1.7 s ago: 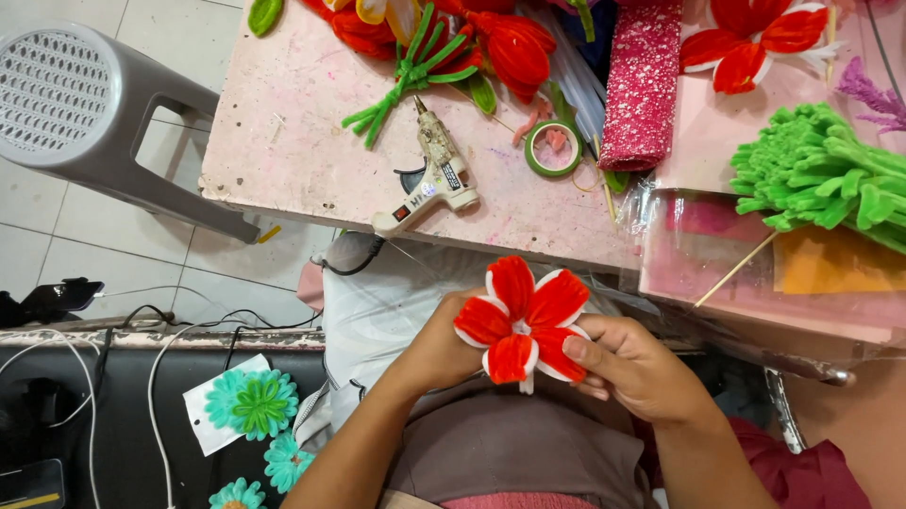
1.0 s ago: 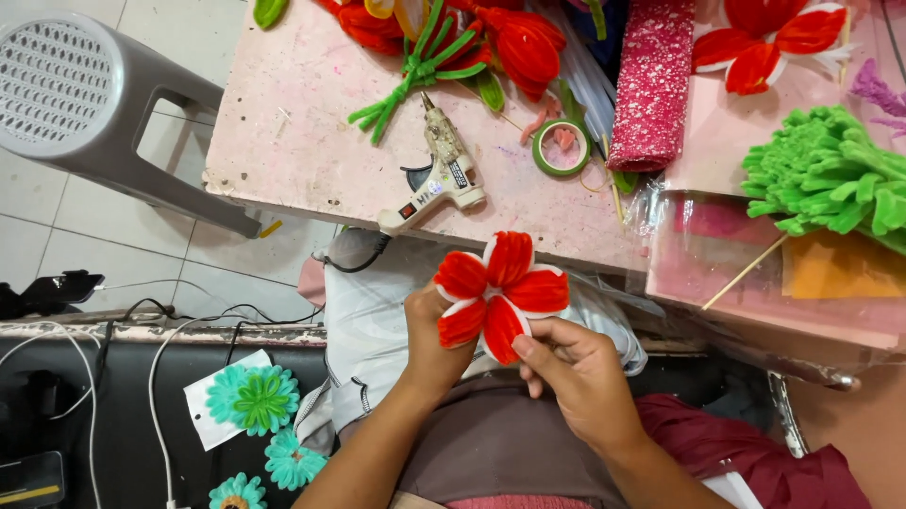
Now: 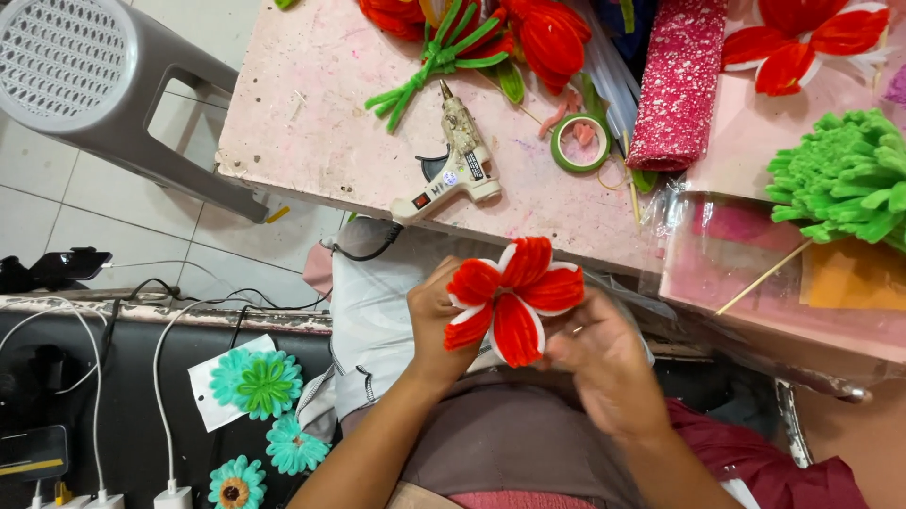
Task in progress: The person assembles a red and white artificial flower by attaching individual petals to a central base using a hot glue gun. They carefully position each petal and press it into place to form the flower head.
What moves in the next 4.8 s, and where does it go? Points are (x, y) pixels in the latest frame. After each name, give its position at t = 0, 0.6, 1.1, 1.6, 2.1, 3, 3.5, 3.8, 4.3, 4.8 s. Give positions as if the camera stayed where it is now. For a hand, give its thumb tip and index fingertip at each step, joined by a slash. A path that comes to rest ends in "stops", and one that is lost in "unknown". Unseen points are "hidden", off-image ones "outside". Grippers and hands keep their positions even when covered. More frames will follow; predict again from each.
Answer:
red and white pipe-cleaner flower: (508, 296) (500, 269) (505, 256) (517, 274) (541, 327) (530, 387) (527, 396) (528, 402) (539, 393) (531, 394)
left hand: (489, 287)/(478, 310) (489, 279)/(489, 279) (511, 276)/(497, 282) (523, 290)/(505, 293) (523, 320)/(521, 296) (498, 349)/(513, 346) (501, 358)/(504, 351) (508, 370)/(516, 362) (516, 357)/(522, 363) (508, 355)/(517, 354)
right hand: (550, 342)/(553, 299) (548, 313)/(527, 307) (509, 298)/(525, 283) (521, 291)/(532, 287) (544, 341)/(562, 324) (553, 375)/(543, 365) (541, 375)/(535, 366) (538, 383)/(538, 377) (539, 365)/(541, 360) (557, 362)/(565, 349)

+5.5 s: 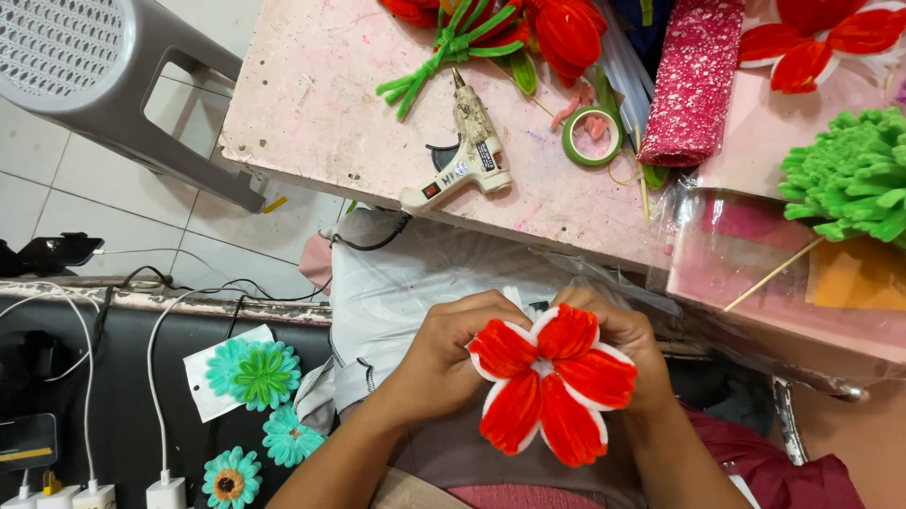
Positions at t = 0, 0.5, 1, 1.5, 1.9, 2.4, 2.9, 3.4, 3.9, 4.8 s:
red and white pipe-cleaner flower: (548, 376) (535, 365) (543, 373) (503, 347) (507, 348) (501, 328) (494, 313) (485, 310) (491, 332) (499, 385)
left hand: (519, 339)/(533, 343) (550, 343)/(558, 307) (544, 343)/(514, 351) (525, 333)/(506, 330) (528, 337)/(510, 338) (518, 314)/(501, 321) (520, 303)/(504, 316) (516, 303)/(502, 321) (512, 298)/(489, 320) (497, 372)/(468, 362)
right hand: (556, 351)/(557, 339) (548, 345)/(550, 326) (564, 326)/(579, 321) (596, 327)/(564, 340) (544, 367)/(552, 384) (509, 381)/(500, 406) (495, 389)/(451, 369) (467, 393)/(476, 404) (528, 289)/(517, 286) (491, 341)/(480, 337)

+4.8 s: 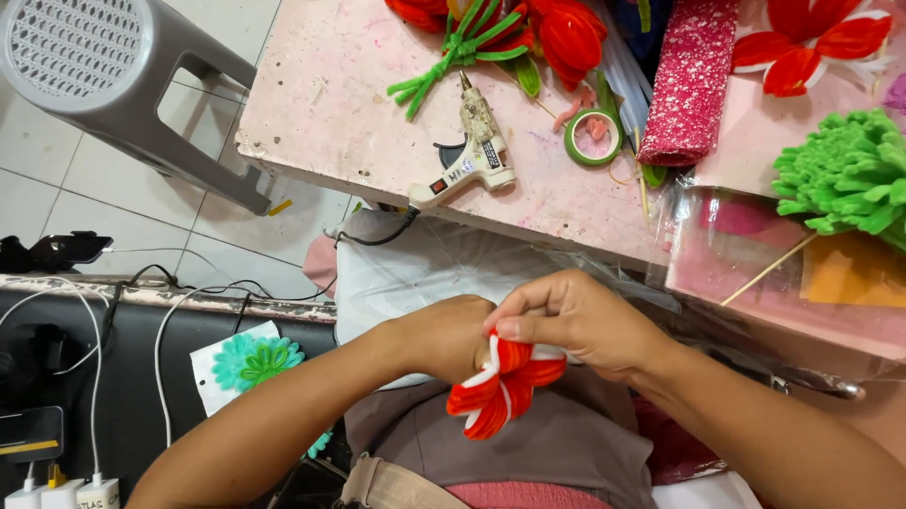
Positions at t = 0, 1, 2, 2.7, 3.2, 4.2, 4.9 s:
red and white pipe-cleaner flower: (501, 379) (442, 311) (461, 324) (461, 320) (432, 322) (351, 296) (372, 269)
left hand: (499, 368)/(471, 358) (415, 351)/(398, 340) (424, 367)/(409, 355) (421, 366)/(405, 353) (436, 358)/(414, 340) (361, 313)/(401, 304) (376, 284)/(401, 290)
right hand: (494, 334)/(483, 331) (514, 307)/(479, 301) (486, 310)/(485, 308) (514, 311)/(497, 274) (479, 352)/(481, 347) (376, 283)/(363, 264) (392, 262)/(383, 249)

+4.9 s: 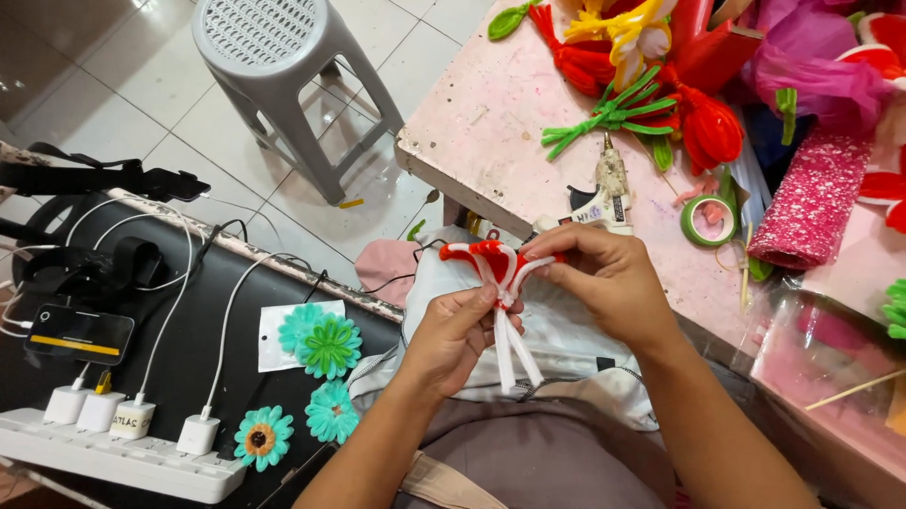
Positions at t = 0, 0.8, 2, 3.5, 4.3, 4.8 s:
red and white pipe-cleaner flower: (500, 271) (437, 228) (455, 207) (445, 210) (535, 313) (555, 353)
white hot glue gun: (609, 195) (609, 195) (578, 288) (608, 205) (615, 183) (615, 183)
left hand: (491, 288)/(509, 300) (438, 245)/(436, 264) (453, 224)/(453, 244) (448, 228)/(444, 235) (471, 320)/(466, 294) (526, 391)/(538, 388)
right hand: (531, 269)/(528, 255) (555, 213)/(559, 233) (533, 297)/(533, 309) (581, 204)/(590, 249) (552, 328)/(566, 309) (571, 392)/(584, 377)

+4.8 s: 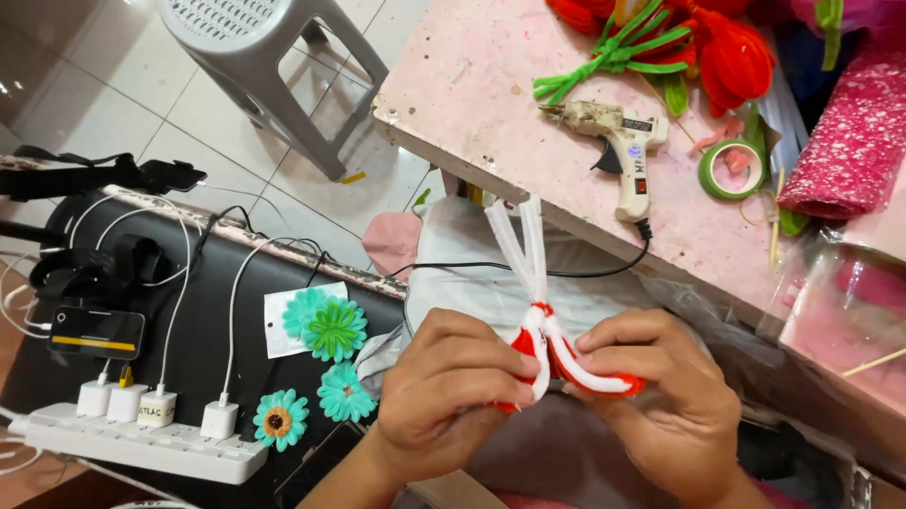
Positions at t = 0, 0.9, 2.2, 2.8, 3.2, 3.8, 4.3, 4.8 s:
red and white pipe-cleaner flower: (549, 346) (544, 354) (554, 365) (560, 363) (531, 326) (448, 283) (493, 304) (512, 355)
left hand: (513, 396)/(527, 391) (508, 413)/(541, 407) (533, 399)/(570, 363) (540, 395)/(585, 379) (535, 306)/(533, 306) (437, 231)/(433, 244) (459, 229)/(468, 239) (472, 320)/(484, 301)
right hand: (572, 384)/(584, 368) (573, 387)/(571, 372) (579, 387)/(568, 383) (585, 382)/(571, 379) (544, 339)/(557, 273) (543, 292)/(536, 264) (504, 269)/(504, 271) (533, 316)/(533, 316)

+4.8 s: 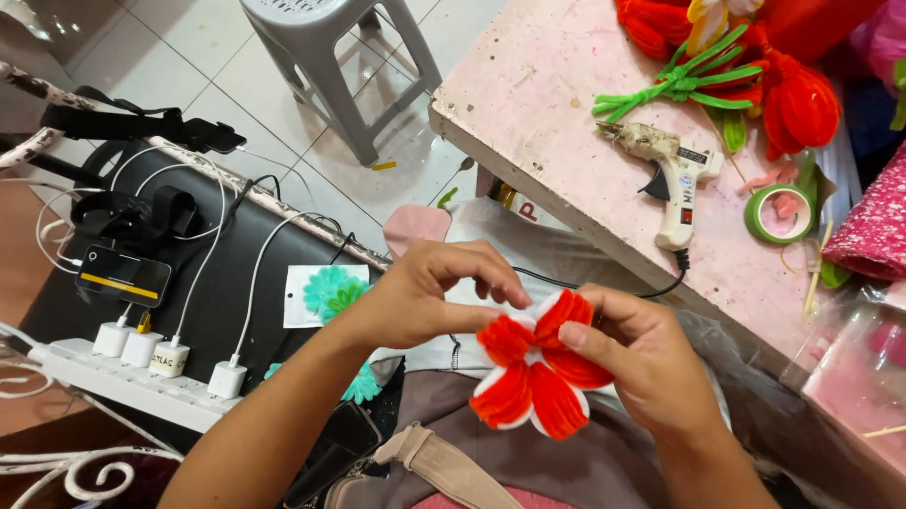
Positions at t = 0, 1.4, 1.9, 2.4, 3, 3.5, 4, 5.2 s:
red and white pipe-cleaner flower: (538, 362) (510, 340) (533, 347) (567, 367) (579, 364) (617, 324) (648, 322) (631, 397)
left hand: (506, 320)/(521, 304) (487, 293)/(437, 268) (511, 311)/(449, 292) (546, 331)/(471, 316) (552, 337)/(470, 332) (571, 313)/(523, 341) (605, 353)/(579, 297) (588, 392)/(511, 371)
right hand: (562, 327)/(561, 327) (570, 331)/(566, 302) (542, 365)/(551, 332) (545, 476)/(545, 444) (623, 436)/(598, 388) (584, 340)/(604, 305) (652, 355)/(607, 300) (694, 388)/(645, 333)

